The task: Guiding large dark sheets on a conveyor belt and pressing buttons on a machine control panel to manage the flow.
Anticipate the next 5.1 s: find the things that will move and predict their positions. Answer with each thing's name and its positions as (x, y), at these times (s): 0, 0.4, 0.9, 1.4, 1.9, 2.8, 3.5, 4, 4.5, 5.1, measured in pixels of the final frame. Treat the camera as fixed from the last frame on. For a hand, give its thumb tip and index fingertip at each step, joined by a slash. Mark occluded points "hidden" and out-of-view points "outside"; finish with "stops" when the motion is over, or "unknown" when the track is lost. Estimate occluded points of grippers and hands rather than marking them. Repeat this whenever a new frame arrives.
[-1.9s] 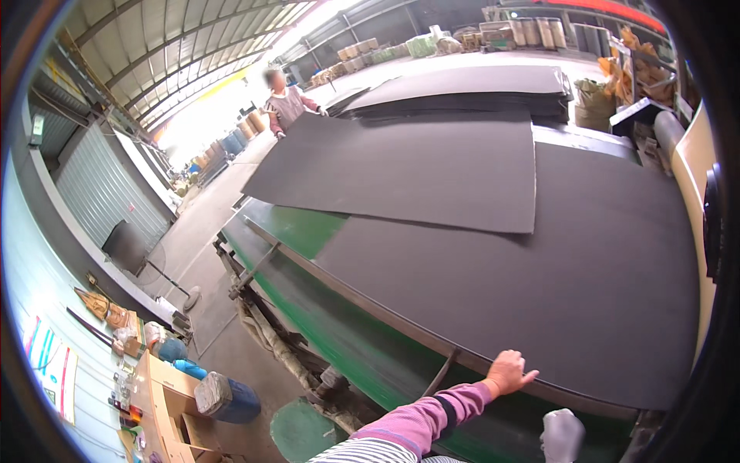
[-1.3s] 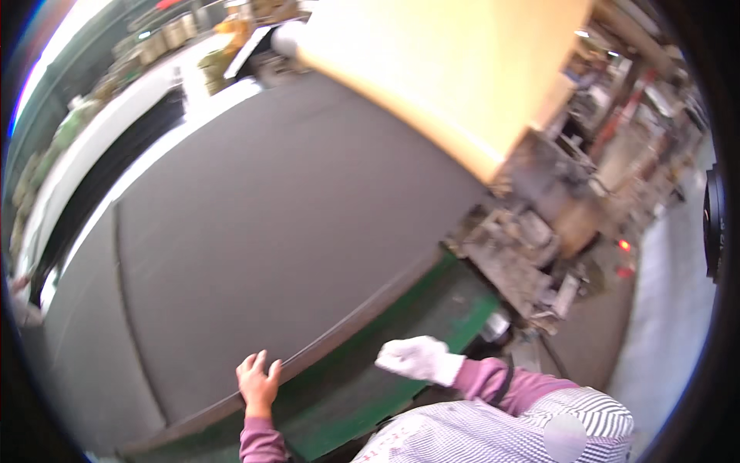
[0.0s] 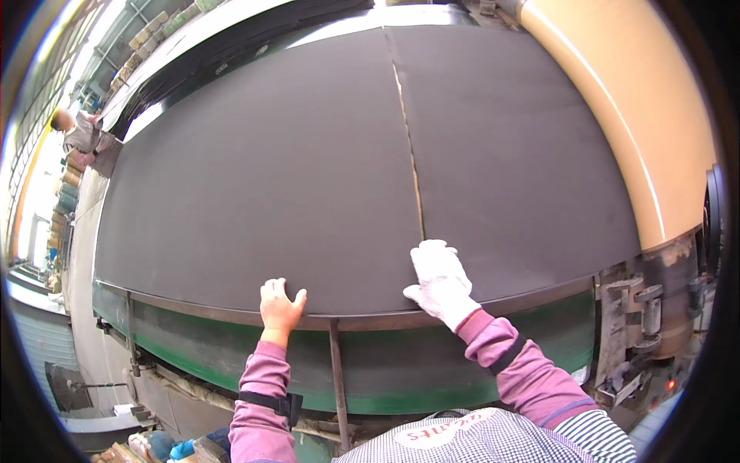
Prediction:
large dark sheet: (526, 150) (532, 141) (586, 151) hidden hidden hidden hidden hidden hidden hidden
large dark sheet: (249, 179) (222, 209) (402, 147) (507, 181) (491, 175) (479, 176) (406, 165) (458, 163) (518, 130) (591, 151)
large dark sheet: hidden (208, 29) (208, 29) (208, 29) (208, 29) (208, 29) (208, 29) (216, 195) (252, 181) (314, 164)
left hand: (303, 293)/(283, 280) (264, 289)/(253, 292) (301, 317)/(303, 304) (414, 315)/(412, 291) (304, 294)/(298, 304) (329, 298)/(320, 295) (388, 299)/(376, 302) (266, 292)/(249, 275) (260, 281)/(244, 280) (313, 295)/(309, 286)
right hand: (414, 286)/(423, 260) (507, 276)/(507, 239) (540, 264)/(552, 233) (571, 289)/(572, 278) (510, 344)/(510, 337) (495, 354)/(498, 350) (470, 320)/(470, 316) (413, 295)/(410, 271) (460, 282)/(461, 251) (542, 276)/(552, 246)

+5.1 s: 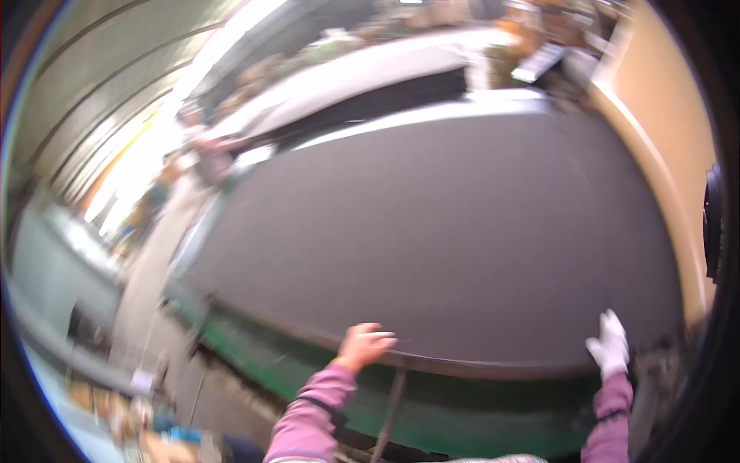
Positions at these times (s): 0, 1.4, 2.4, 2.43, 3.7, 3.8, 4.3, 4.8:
large dark sheet: (410, 231) (546, 253) (552, 249) (552, 248) (550, 231) (566, 222) (617, 229) (642, 229)
large dark sheet: (335, 79) (335, 79) (335, 79) (335, 79) (357, 238) (370, 235) (428, 235) (491, 231)
left hand: (391, 341)/(388, 334) (426, 351)/(413, 348) (370, 328)/(362, 329) (377, 329)/(369, 329) (405, 343)/(401, 335) (383, 321)/(381, 315) (347, 341)/(338, 332) (400, 349)/(402, 334)
right hand: (594, 343)/(606, 315) (513, 436)/(515, 424) (488, 423)/(501, 422) (493, 424)/(504, 423) (465, 343)/(475, 319) (490, 341)/(495, 316) (571, 325)/(575, 312) (595, 327)/(604, 306)

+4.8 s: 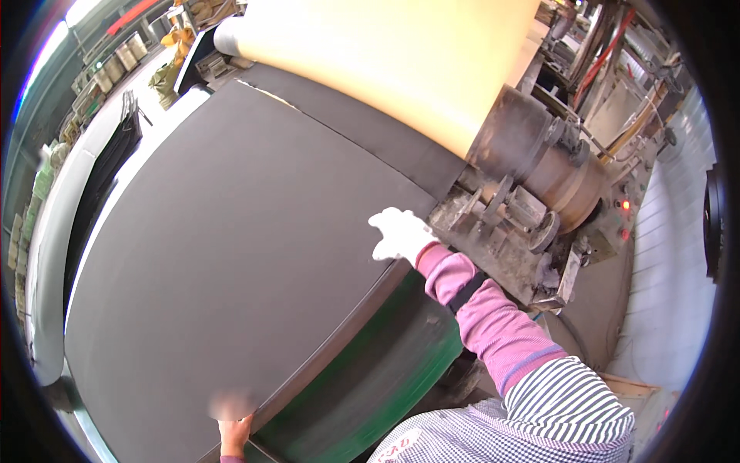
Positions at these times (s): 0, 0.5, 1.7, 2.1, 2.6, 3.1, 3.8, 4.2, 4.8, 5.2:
large dark sheet: (220, 255) (230, 246) (262, 227) (264, 225) (232, 244) (200, 268) (290, 148) (335, 123) hidden hidden
large dark sheet: (64, 203) (64, 203) (64, 203) (64, 203) (64, 203) (124, 374) (139, 371) (189, 271) (228, 231) (204, 270)
left hand: (252, 410)/(241, 398) (305, 356)/(290, 339) (244, 398)/(233, 386) (250, 394)/(241, 382) (338, 332)/(311, 320) (202, 428)/(191, 432) (216, 425)/(212, 430) (228, 416)/(222, 412) (303, 360)/(288, 344) (249, 380)/(247, 384)
right hand: (384, 250)/(378, 223) (355, 277)/(348, 271) (447, 390)/(453, 386) (449, 373)/(455, 371) (332, 331)/(317, 320) (250, 390)/(241, 368) (349, 273)/(320, 246) (337, 289)/(329, 258) (373, 212)/(358, 204) (378, 335)/(382, 340)

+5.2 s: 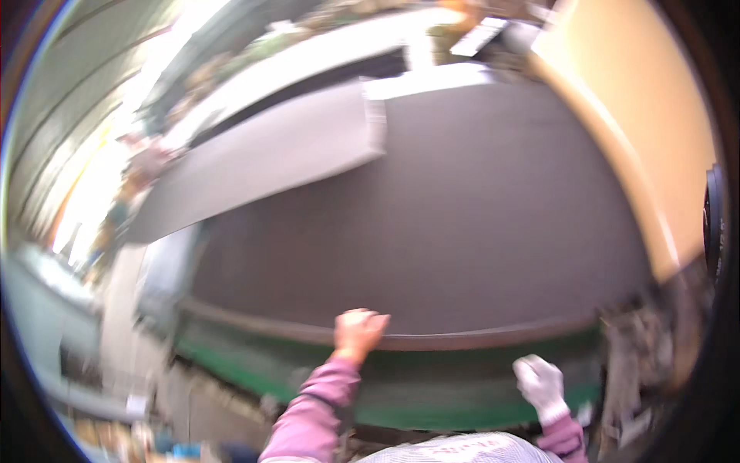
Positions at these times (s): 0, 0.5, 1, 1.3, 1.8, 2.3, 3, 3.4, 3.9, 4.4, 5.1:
large dark sheet: (445, 214) (443, 206) (482, 210) (465, 217) (425, 198) (455, 187) (543, 181) (586, 184) hidden hidden hidden
large dark sheet: (260, 156) (260, 156) (260, 156) (260, 156) (260, 156) (252, 228) (303, 213) (429, 201) (468, 211) (526, 196) (533, 158)
left hand: (385, 317)/(376, 318) (459, 326)/(447, 311) (379, 314)/(374, 306) (341, 318)/(341, 313) (302, 290)/(297, 284) (313, 326)/(299, 310) (325, 326)/(312, 319) (339, 331)/(340, 321) (446, 325)/(441, 309) (468, 304)/(487, 298) (481, 274)/(479, 259)
right hand: (523, 364)/(519, 370) (475, 391)/(474, 394) (485, 394)/(484, 393) (499, 383)/(497, 382) (458, 305)/(452, 290) (380, 320)/(389, 298) (484, 314)/(489, 283) (549, 302)/(551, 271) (519, 401)/(521, 390) (563, 447)/(566, 437) unknown

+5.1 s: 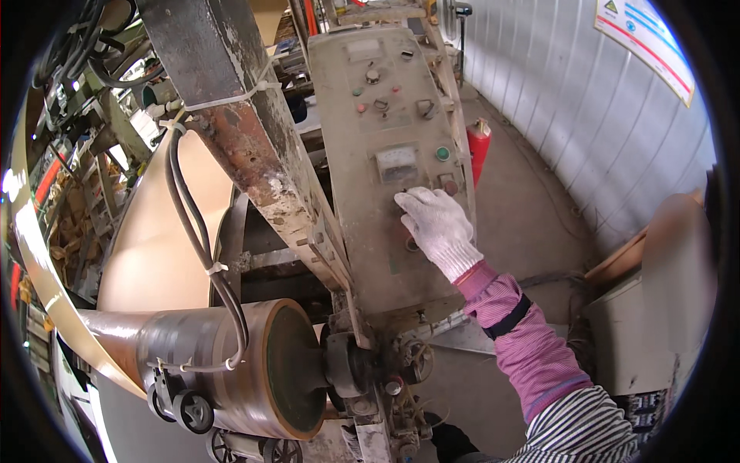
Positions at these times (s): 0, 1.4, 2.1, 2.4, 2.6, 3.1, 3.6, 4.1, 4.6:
large dark sheet: (145, 434) (145, 434) (166, 447) (157, 415) (153, 411) hidden hidden hidden hidden
right hand: (409, 217)/(403, 198) outside outside (238, 462)/(227, 453) outside/(235, 460) (224, 442)/(220, 437) outside outside outside

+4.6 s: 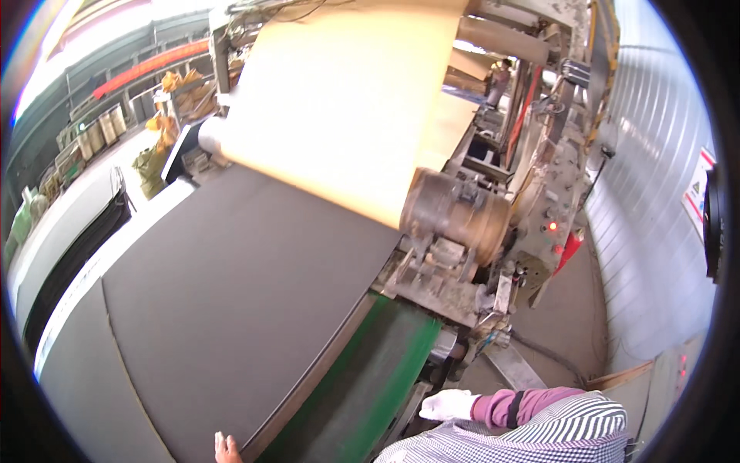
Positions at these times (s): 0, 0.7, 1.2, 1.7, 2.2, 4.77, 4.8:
large dark sheet: (237, 289) (194, 333) (233, 286) (264, 251) (304, 218) hidden hidden
large dark sheet: (92, 388) (92, 388) (135, 415) (156, 389) (199, 332) (191, 338) (191, 338)
left hand: (233, 441)/(225, 428) (249, 434)/(243, 431) outside outside outside (234, 434)/(227, 433) (219, 441)/(211, 438)
right hand: (422, 414)/(428, 414) (291, 390)/(288, 387) (261, 410)/(252, 398) (311, 347)/(291, 338) (347, 291)/(343, 285) (342, 377)/(321, 374) (340, 367)/(319, 363)

